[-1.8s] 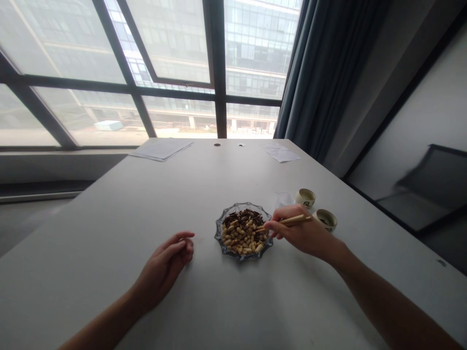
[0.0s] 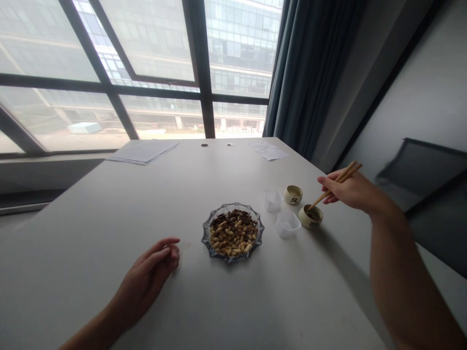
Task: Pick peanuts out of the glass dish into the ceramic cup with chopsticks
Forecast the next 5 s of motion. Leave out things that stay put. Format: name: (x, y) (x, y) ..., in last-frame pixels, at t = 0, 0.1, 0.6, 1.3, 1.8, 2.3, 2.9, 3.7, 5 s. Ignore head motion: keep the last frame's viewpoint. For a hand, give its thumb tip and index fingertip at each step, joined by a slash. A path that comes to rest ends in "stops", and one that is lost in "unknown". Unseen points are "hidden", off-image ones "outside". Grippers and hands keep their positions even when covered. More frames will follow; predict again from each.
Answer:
pair of wooden chopsticks: (334, 186) (337, 180) (277, 212) (281, 210) (274, 215) (273, 212) (274, 211) (351, 189) (271, 216)
right hand: (315, 178)/(320, 185) (316, 171)/(320, 182) (260, 210)/(265, 223) (261, 209)/(266, 220) (255, 215)/(260, 225) (255, 212)/(259, 222) (255, 211)/(259, 221) (323, 181)/(326, 193) (252, 216)/(258, 225)

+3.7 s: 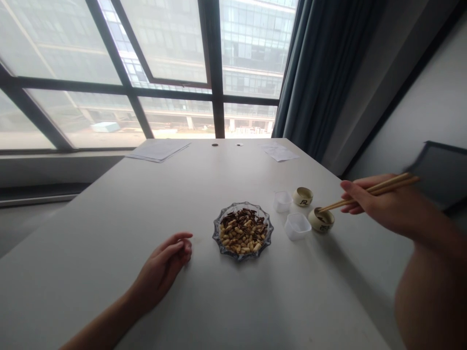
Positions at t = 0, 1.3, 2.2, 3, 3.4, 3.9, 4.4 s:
pair of wooden chopsticks: (368, 193) (282, 215) (286, 213) (281, 215) (282, 214) (291, 215) (289, 235)
right hand: (338, 183)/(339, 196) (263, 215)/(268, 224) (268, 208)/(275, 223) (264, 214)/(266, 226) (265, 211)/(269, 225) (275, 210)/(274, 223) (277, 230)/(277, 238)

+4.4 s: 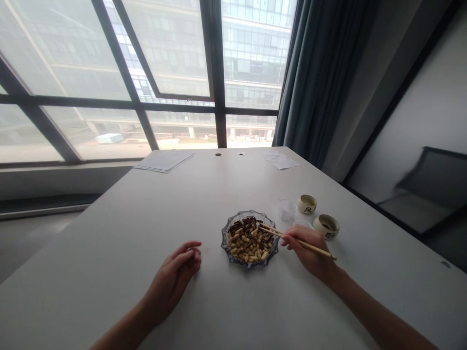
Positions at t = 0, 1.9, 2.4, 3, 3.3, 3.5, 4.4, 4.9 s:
pair of wooden chopsticks: (297, 242) (387, 251) (372, 248) (287, 222) (282, 214) (283, 218) stops
right hand: (285, 237)/(285, 245) (399, 236)/(383, 243) (369, 233)/(353, 236) (269, 217)/(274, 233) (264, 212)/(269, 226) (267, 213)/(273, 229) (264, 215)/(267, 226) (266, 216)/(270, 228)

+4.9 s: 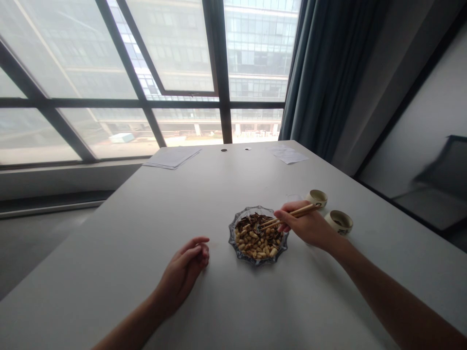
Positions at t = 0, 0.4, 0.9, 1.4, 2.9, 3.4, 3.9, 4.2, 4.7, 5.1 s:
pair of wooden chopsticks: (291, 215) (291, 215) (415, 210) (425, 253) (296, 227) (298, 223) (300, 227) (301, 230) stops
right hand: (275, 212)/(278, 225) (275, 208)/(280, 224) (415, 193)/(396, 201) (425, 234)/(407, 240) (278, 220)/(281, 234) (280, 218)/(283, 230) (282, 219)/(285, 230) (283, 223)/(284, 234) (282, 225)/(283, 233) (284, 223)/(283, 229)

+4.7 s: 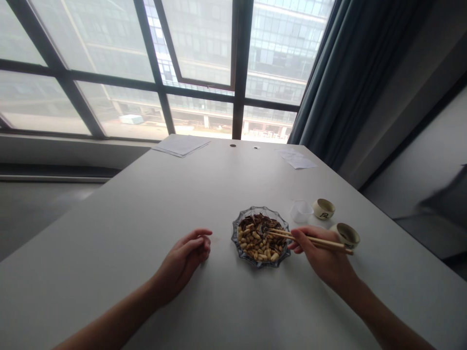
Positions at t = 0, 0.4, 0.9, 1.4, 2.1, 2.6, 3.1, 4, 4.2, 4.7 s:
right hand: (291, 231)/(289, 238) (292, 229)/(290, 234) (290, 230)/(286, 236) (298, 224)/(293, 230) (293, 226)/(290, 234) (296, 232)/(293, 240) unknown

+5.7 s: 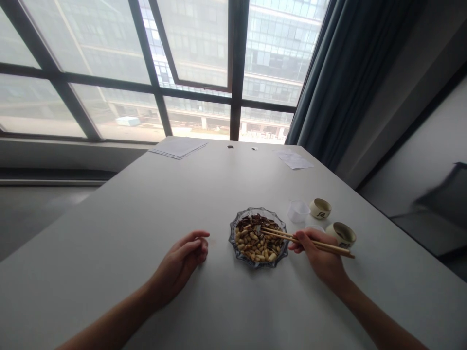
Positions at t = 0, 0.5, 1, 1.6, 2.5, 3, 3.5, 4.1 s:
pair of wooden chopsticks: (308, 242) (309, 243) (312, 239) (441, 278) (307, 238) (309, 232) (313, 234) (417, 251)
right hand: (296, 233)/(293, 241) (299, 231)/(294, 239) (309, 224)/(302, 235) (446, 259)/(423, 264) (291, 229)/(293, 246) (291, 223)/(292, 239) (308, 220)/(302, 230) (433, 236)/(409, 242)

